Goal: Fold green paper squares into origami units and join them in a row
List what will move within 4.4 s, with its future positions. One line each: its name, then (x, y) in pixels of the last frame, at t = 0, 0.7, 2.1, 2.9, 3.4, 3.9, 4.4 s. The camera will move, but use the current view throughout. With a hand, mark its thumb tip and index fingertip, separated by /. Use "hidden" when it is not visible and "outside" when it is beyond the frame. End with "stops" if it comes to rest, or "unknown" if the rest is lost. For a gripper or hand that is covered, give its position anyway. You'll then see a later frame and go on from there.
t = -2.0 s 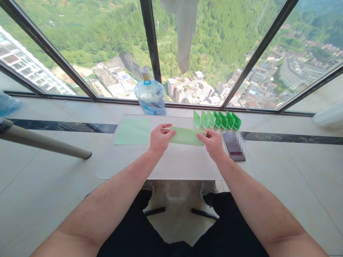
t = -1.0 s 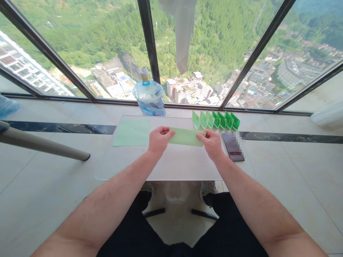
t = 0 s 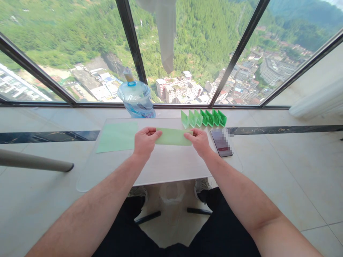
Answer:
light green origami paper: (173, 137) (182, 154) (176, 146) (170, 149) (168, 157) (165, 150) (172, 144)
left hand: (163, 131)/(158, 131) (178, 142)/(174, 137) (172, 133)/(171, 136) (170, 134)/(166, 138) (174, 140)/(170, 145) (169, 140)/(166, 144) (154, 142)/(152, 146)
right hand: (185, 134)/(189, 138) (173, 142)/(174, 142) (180, 128)/(181, 133) (174, 132)/(177, 136) (172, 138)/(174, 141) (174, 133)/(176, 137) (183, 130)/(185, 134)

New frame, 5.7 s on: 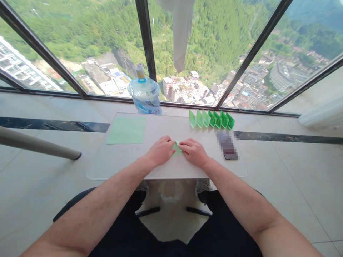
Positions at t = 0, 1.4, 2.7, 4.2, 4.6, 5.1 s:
right hand: (183, 149)/(176, 148) (184, 150)/(177, 148) (184, 150)/(177, 149) (185, 152)/(179, 146) (191, 153)/(189, 148) (188, 153)/(192, 151)

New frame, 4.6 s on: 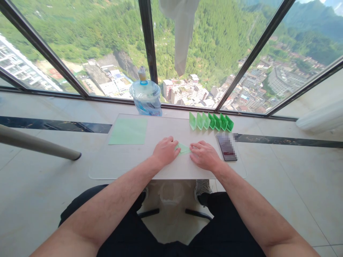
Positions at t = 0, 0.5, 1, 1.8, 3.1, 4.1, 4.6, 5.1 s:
light green origami paper: (182, 149) (182, 149) (177, 153) (178, 146) (179, 146) stops
right hand: (192, 154)/(190, 150) (189, 154)/(192, 152) (180, 153)/(178, 146) (184, 154)/(183, 156) (186, 142)/(186, 144) (185, 141)/(185, 143) (185, 141)/(186, 142) (188, 143)/(193, 142)

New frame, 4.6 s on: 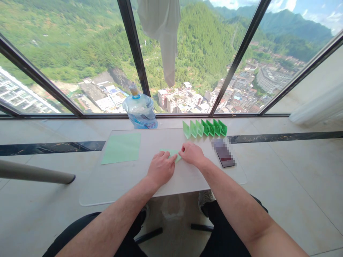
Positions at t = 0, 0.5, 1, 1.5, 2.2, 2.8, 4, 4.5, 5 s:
light green origami paper: (175, 154) (176, 155) (176, 156) (176, 156) (176, 156) (175, 158) (175, 158) stops
left hand: (174, 162)/(177, 157) (174, 161)/(176, 157) (170, 163)/(176, 157) (170, 163)/(177, 158) (170, 162)/(177, 157) (170, 161)/(170, 155) (170, 162)/(172, 153) (171, 163)/(173, 160) (169, 162)/(174, 161)
right hand: (181, 152)/(183, 152) (185, 153)/(190, 151) (188, 150)/(189, 152) (176, 163)/(184, 154) (179, 157)/(182, 151) (179, 160)/(180, 153) (179, 160)/(177, 154) (179, 160)/(180, 160) (179, 161)/(179, 160)

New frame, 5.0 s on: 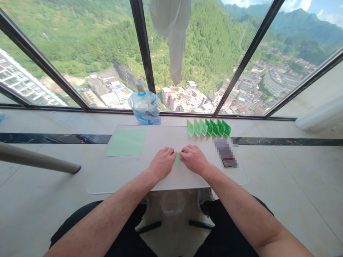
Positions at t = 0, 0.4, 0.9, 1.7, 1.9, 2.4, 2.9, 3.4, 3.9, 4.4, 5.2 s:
light green origami paper: (177, 158) (177, 157) (176, 157) (179, 155) (176, 153) (173, 148) (175, 148) (179, 161) (177, 163) stops
left hand: (172, 158)/(176, 157) (172, 159)/(173, 158) (171, 161)/(165, 159) (180, 162)/(181, 157) (175, 160)/(178, 156) (171, 153)/(176, 150) (172, 146)/(169, 135) (171, 157)/(169, 159) (167, 157)/(169, 158) (166, 160)/(169, 160) (173, 162)/(177, 163)
right hand: (181, 158)/(181, 157) (182, 158)/(182, 160) (183, 159)/(186, 159) (185, 154)/(185, 154) (187, 154)/(183, 148) (183, 157)/(180, 142) (179, 154)/(182, 156) (184, 156)/(184, 158) (185, 156)/(183, 156) (188, 158)/(182, 160) (188, 160)/(181, 160)

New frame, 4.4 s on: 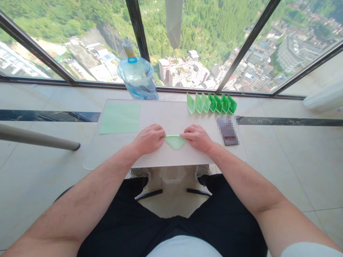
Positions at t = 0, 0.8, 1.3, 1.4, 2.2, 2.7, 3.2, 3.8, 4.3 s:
left hand: (163, 138)/(166, 138) (171, 140)/(175, 141) (169, 141)/(177, 139) (169, 141)/(177, 139) (179, 149)/(177, 142) (176, 154)/(173, 142) (174, 146)/(175, 134) (175, 146)/(177, 138) (175, 146)/(177, 139)
right hand: (186, 136)/(180, 138) (186, 138)/(179, 138) (186, 138)/(180, 139) (187, 138)/(180, 139) (180, 144)/(176, 136) (180, 149)/(176, 139) (182, 143)/(182, 134) stops

